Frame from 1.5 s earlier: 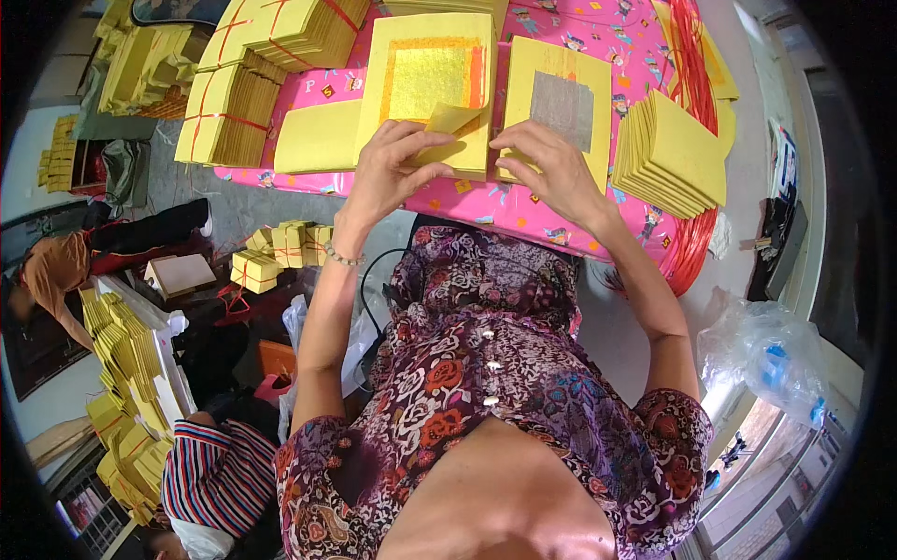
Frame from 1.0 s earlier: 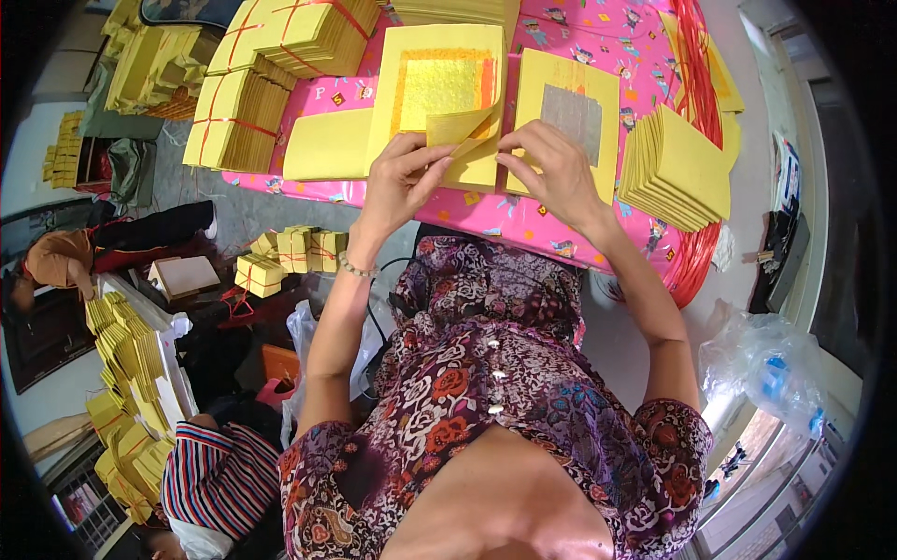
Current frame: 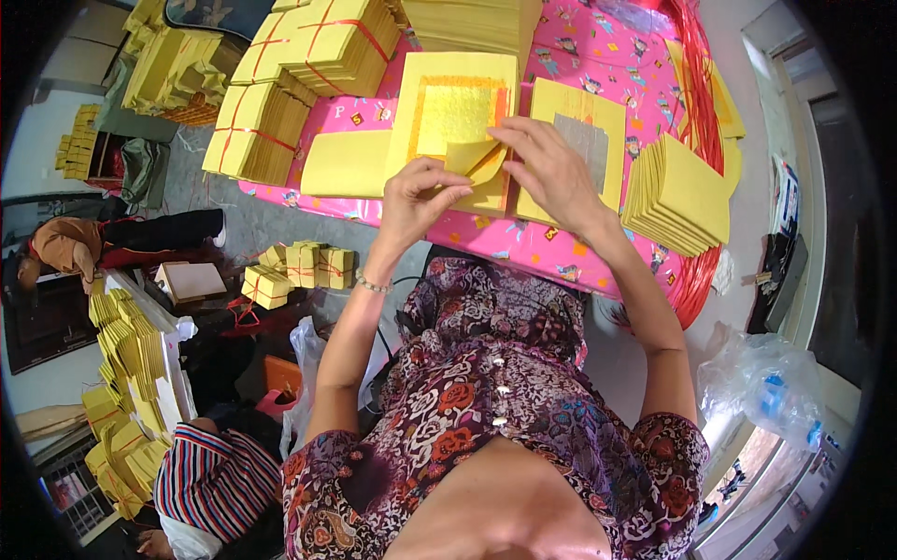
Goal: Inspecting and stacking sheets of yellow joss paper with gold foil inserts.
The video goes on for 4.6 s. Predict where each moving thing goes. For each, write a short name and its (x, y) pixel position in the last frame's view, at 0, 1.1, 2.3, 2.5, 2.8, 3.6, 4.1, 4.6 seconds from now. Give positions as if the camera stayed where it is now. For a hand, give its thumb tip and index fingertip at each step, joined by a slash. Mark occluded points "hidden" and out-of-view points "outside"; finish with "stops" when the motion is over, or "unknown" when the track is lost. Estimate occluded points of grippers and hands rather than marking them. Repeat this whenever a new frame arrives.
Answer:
bunch of yellow gold-foil joss paper sheets: (455, 115) (457, 106) (454, 86) (453, 83) (455, 85) (450, 86) (458, 86) (460, 85)
left hand: (465, 193)/(464, 180) (432, 163)/(430, 134) (489, 139)/(477, 87) (490, 136)/(477, 89) (491, 139)/(478, 98) stops
right hand: (509, 166)/(498, 131) (488, 150)/(504, 143) (460, 62)/(460, 54) (459, 60)/(457, 52) (460, 61)/(457, 52) (451, 66)/(449, 53) (506, 89)/(527, 77) (504, 91)/(522, 81)

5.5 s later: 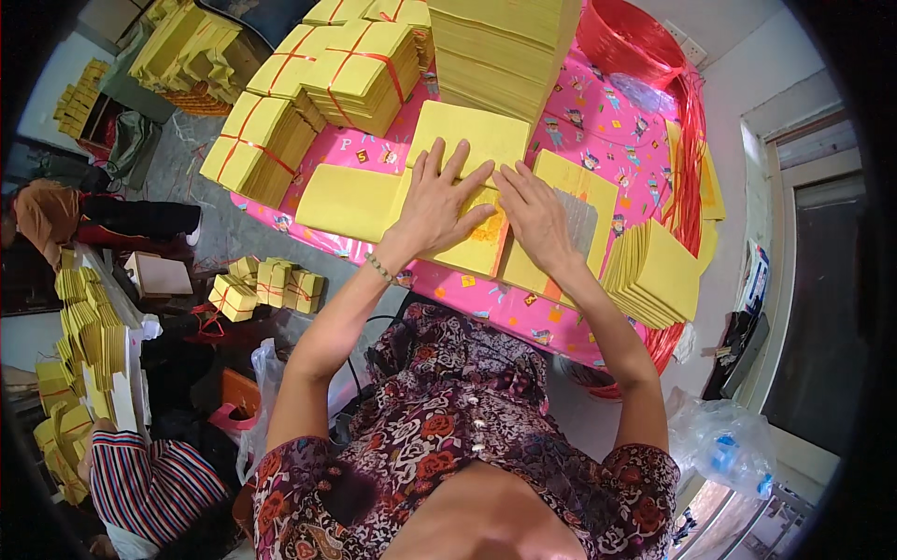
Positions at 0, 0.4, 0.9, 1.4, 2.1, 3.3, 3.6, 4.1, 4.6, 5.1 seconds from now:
bunch of yellow gold-foil joss paper sheets: (471, 140) (468, 138) (466, 140) (471, 140) (471, 140) (419, 150) (333, 164) (342, 198) (352, 202) (352, 202)
left hand: (490, 209)/(489, 163) (489, 210)/(491, 164) (478, 211)/(473, 156) (459, 215)/(461, 165) (456, 211)/(459, 160) (413, 153)/(397, 135) (327, 173)/(316, 161) (342, 206)/(315, 201) (353, 209)/(321, 206) (353, 209)/(317, 204)
right hand: (502, 204)/(500, 174) (495, 222)/(491, 176) unknown

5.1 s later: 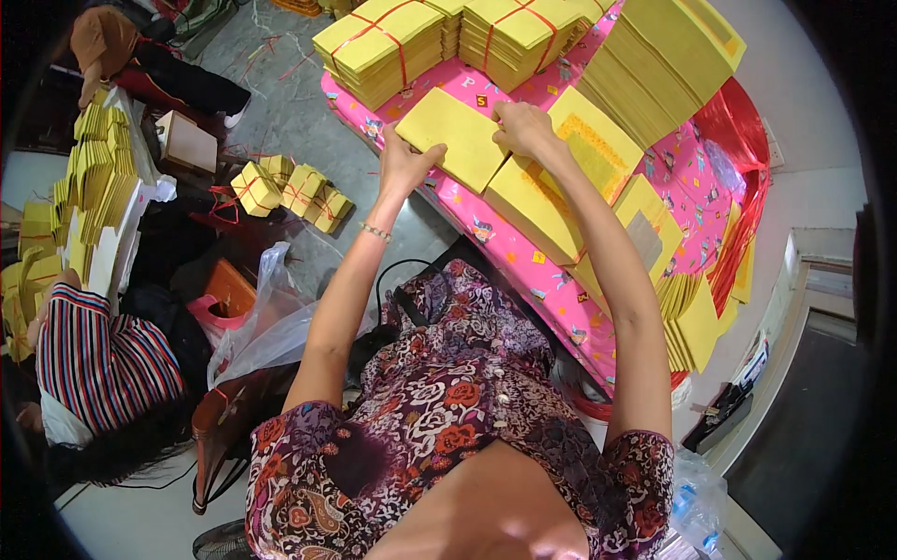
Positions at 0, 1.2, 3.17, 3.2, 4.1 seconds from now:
bunch of yellow gold-foil joss paper sheets: (451, 139) (457, 134) (470, 133) stops
bunch of yellow gold-foil joss paper sheets: (568, 175) (568, 175) (606, 185) (606, 184) (613, 189)
left hand: (443, 146)/(405, 126) (444, 145)/(395, 107) (526, 219)/(532, 209) (526, 219)/(532, 209) (530, 211)/(530, 205)
right hand: (498, 137)/(500, 121) (497, 134)/(498, 118) (574, 242)/(576, 244) (574, 242)/(575, 244) (567, 263)/(584, 236)

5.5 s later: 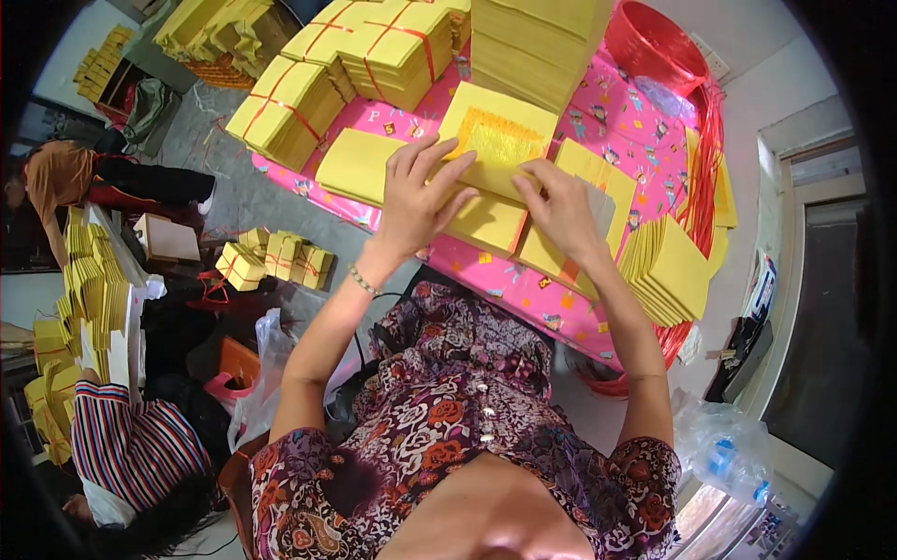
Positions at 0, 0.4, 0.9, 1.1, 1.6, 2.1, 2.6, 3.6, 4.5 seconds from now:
bunch of yellow gold-foil joss paper sheets: (498, 143) (497, 122) (497, 128) (496, 127) (494, 127) (496, 125) (486, 129) (491, 126) (497, 131)
left hand: (469, 194)/(473, 160) (511, 179)/(520, 133) (512, 181)/(516, 133) (512, 180)/(516, 131) (505, 167)/(514, 131) (506, 183)/(510, 144) (503, 201)/(502, 152) (502, 200)/(494, 151) (498, 203)/(494, 154)
right hand: (517, 181)/(521, 175) (537, 111)/(547, 107) (509, 100)/(515, 98) (503, 101)/(505, 97) (501, 101)/(501, 95) (498, 100)/(498, 95) (493, 106)/(493, 101) (507, 107)/(501, 93) (542, 184)/(555, 164)

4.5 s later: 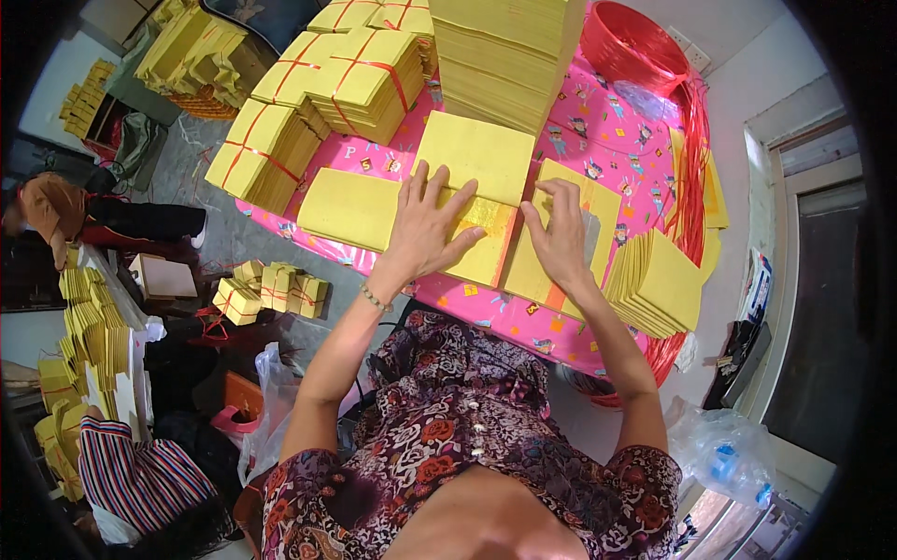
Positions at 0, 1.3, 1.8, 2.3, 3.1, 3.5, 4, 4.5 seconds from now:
bunch of yellow gold-foil joss paper sheets: (475, 158) (476, 156) (476, 155) (474, 155) (474, 154) (474, 152) (461, 150) (352, 174)
left hand: (481, 231)/(473, 182) (475, 233)/(479, 187) (480, 231)/(481, 187) (481, 230)/(481, 188) (452, 220)/(448, 175) (445, 208)/(442, 166) (437, 159)/(394, 142) (341, 178)/(305, 164)
right hand: (524, 208)/(535, 186) (507, 194)/(511, 204) (507, 192)/(511, 205) (495, 230)/(500, 188) (480, 238)/(481, 186) (488, 221)/(485, 179) (489, 189)/(489, 168) (412, 144)/(410, 126)

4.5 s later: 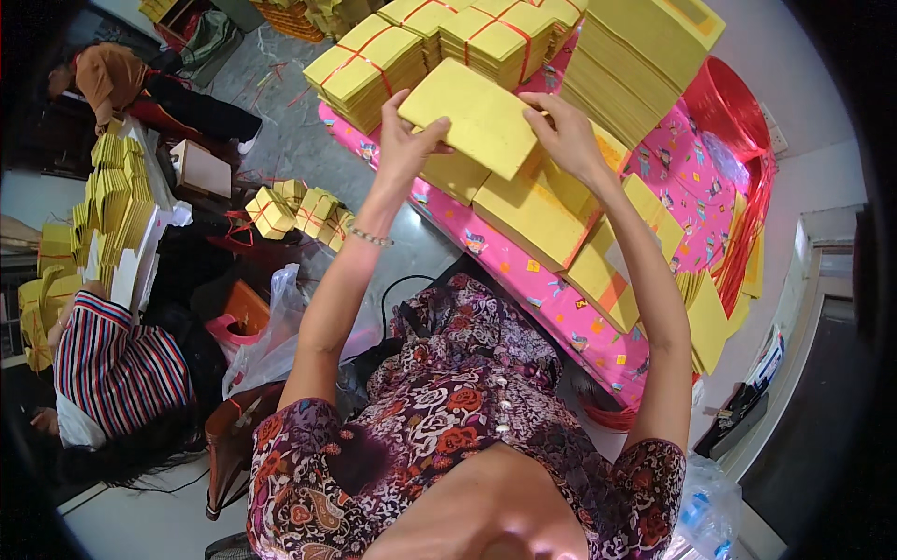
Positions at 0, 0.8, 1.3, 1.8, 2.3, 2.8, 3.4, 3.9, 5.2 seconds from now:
bunch of yellow gold-foil joss paper sheets: (471, 116) (443, 152) (444, 153) (450, 154) (454, 153) stops
bunch of yellow gold-foil joss paper sheets: (549, 193) (549, 193) (549, 193) (549, 193) (549, 193) (549, 193) (572, 175) (573, 174) (581, 168)
left hand: (447, 119)/(410, 94) (428, 155)/(401, 137) (428, 162)/(401, 138) (423, 164)/(396, 131) (449, 175)/(431, 144) (480, 174)/(466, 132) (526, 233)/(527, 223) (529, 229)/(527, 221) (542, 210)/(555, 189)
right hand: (525, 113)/(525, 98) (487, 139)/(487, 127) (489, 146)/(490, 133) (490, 150)/(490, 136) (530, 175)/(532, 162) (552, 262)/(564, 245) (561, 241)/(566, 244) (562, 238)/(562, 238) (573, 222)/(578, 214)

